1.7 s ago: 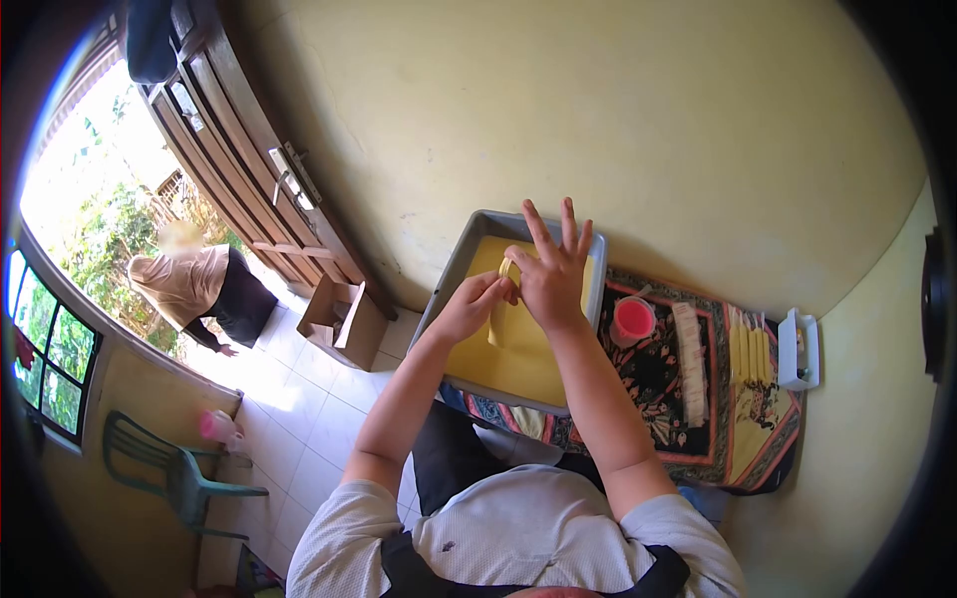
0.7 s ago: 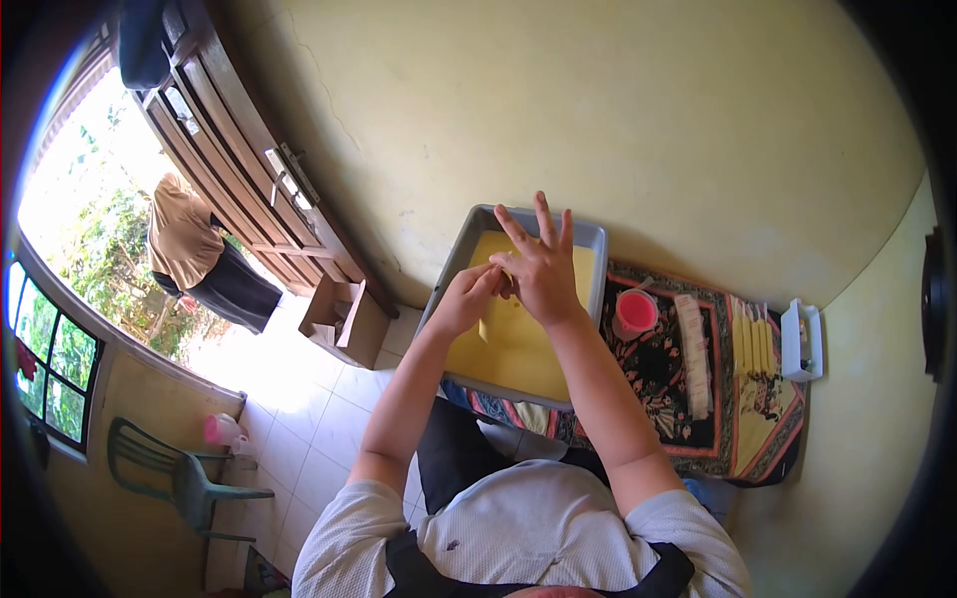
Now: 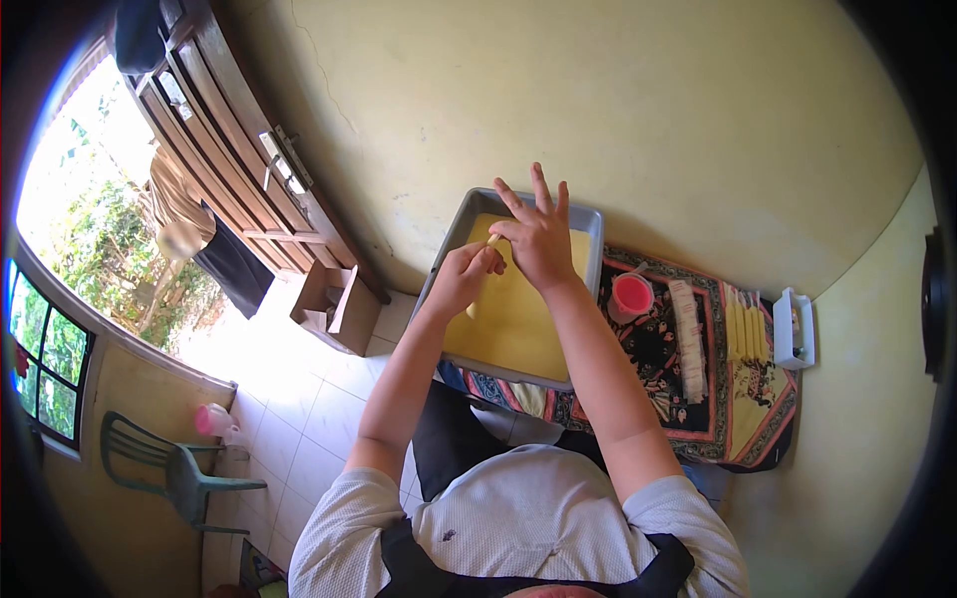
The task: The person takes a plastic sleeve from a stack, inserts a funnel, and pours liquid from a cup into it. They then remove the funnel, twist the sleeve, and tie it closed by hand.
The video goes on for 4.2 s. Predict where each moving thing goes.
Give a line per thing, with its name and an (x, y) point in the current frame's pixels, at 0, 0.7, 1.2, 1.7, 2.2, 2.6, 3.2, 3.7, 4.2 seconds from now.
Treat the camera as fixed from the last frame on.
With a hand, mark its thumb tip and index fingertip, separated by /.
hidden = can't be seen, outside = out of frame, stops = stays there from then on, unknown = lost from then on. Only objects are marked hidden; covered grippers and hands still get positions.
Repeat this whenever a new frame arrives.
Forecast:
plastic sleeve filled with yellow liquid: (477, 295) (482, 294) (483, 291) (481, 281) (491, 278) (508, 267) (511, 276) (511, 294) (513, 308)
left hand: (490, 248)/(497, 267) (495, 249)/(504, 268) (494, 252)/(503, 266) (485, 245)/(497, 259) (489, 251)/(499, 253) (496, 234)/(509, 232) (508, 234)/(523, 232) (502, 240)/(518, 240) (505, 249)/(511, 231)
right hand: (501, 229)/(501, 234) (502, 236)/(500, 237) (510, 233)/(508, 236) (506, 240)/(497, 232) (497, 244)/(493, 235) (505, 222)/(501, 214) (518, 216)/(512, 216) (528, 239)/(523, 234) (522, 256)/(518, 251)

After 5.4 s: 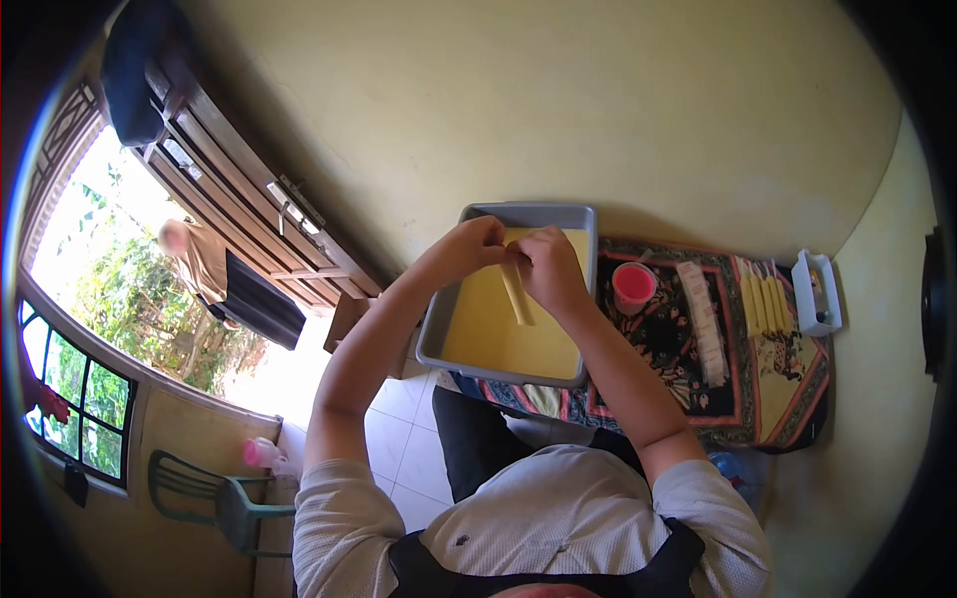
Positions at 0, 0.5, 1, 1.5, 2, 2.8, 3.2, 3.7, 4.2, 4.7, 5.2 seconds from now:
plastic sleeve filled with yellow liquid: (514, 290) (523, 293) (519, 294) (519, 289) (511, 282) (516, 306) (522, 309) (525, 314) (522, 309) stops
left hand: (505, 254)/(496, 246) (500, 239)/(495, 242) (509, 248)/(504, 247) (504, 251)/(497, 255) (499, 256)/(490, 252) (507, 282)/(501, 270) (509, 281)/(502, 266) (510, 277)/(499, 262) (506, 283)/(494, 261) (501, 281)/(497, 263) (509, 281)/(504, 273)
right hand: (512, 254)/(514, 252) (516, 269)/(511, 254) (529, 264)/(520, 259) (517, 258)/(521, 245) (509, 266)/(517, 229) (516, 278)/(519, 269) (527, 278)/(529, 272) (527, 281)/(530, 279) (518, 280)/(522, 275) (512, 283)/(516, 277) (521, 274)/(524, 268)

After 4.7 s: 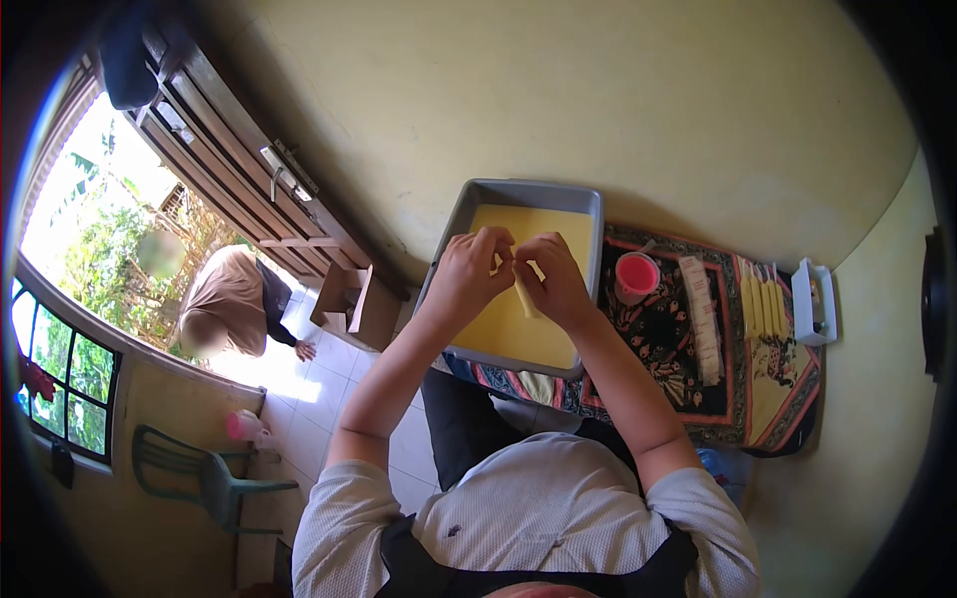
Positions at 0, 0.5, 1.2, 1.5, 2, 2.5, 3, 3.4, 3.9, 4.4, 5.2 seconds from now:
left hand: (506, 262)/(503, 242) (514, 262)/(509, 253) (510, 257)/(508, 252) (517, 258)/(516, 258) (514, 262)/(513, 258) (512, 260)/(510, 259) (510, 255)/(509, 251) (518, 255)/(515, 251) (522, 257)/(520, 251) (520, 262)/(516, 257) (514, 266)/(511, 261)

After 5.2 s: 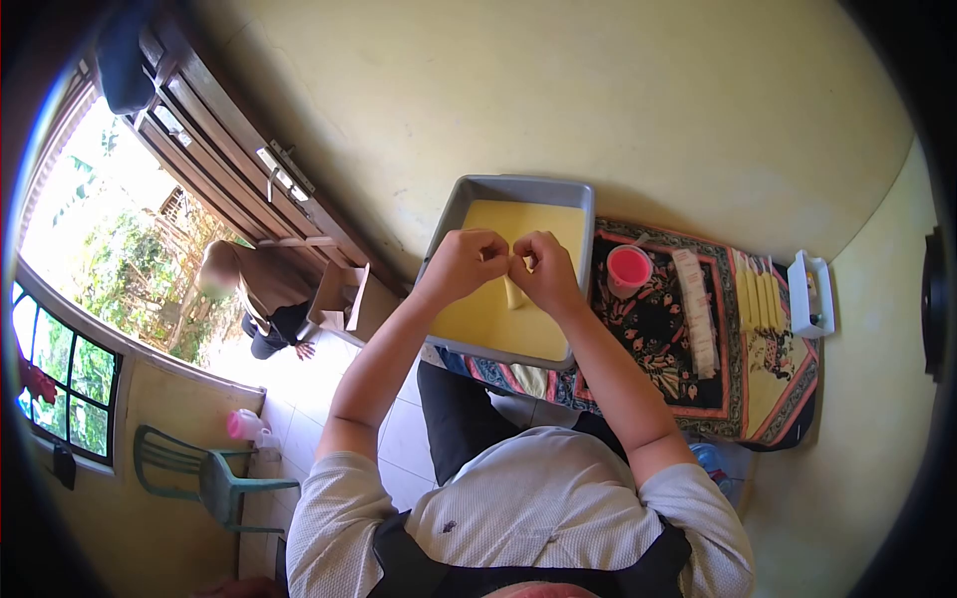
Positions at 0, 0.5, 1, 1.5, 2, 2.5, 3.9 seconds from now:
plastic sleeve filled with yellow liquid: (513, 290) (521, 291) (511, 273) (499, 278) (487, 284) (474, 290) hidden
left hand: (502, 259)/(500, 255) (501, 253)/(500, 248) (498, 246)/(494, 240) (491, 251)/(481, 239) (476, 254)/(468, 249) (481, 241)/(493, 248) (492, 247)/(489, 250)
right hand: (513, 259)/(520, 255) (512, 257)/(517, 251) (508, 249)/(512, 243) (496, 235)/(498, 231) (478, 237)/(481, 235) (482, 237)/(487, 238) (504, 248)/(505, 241)

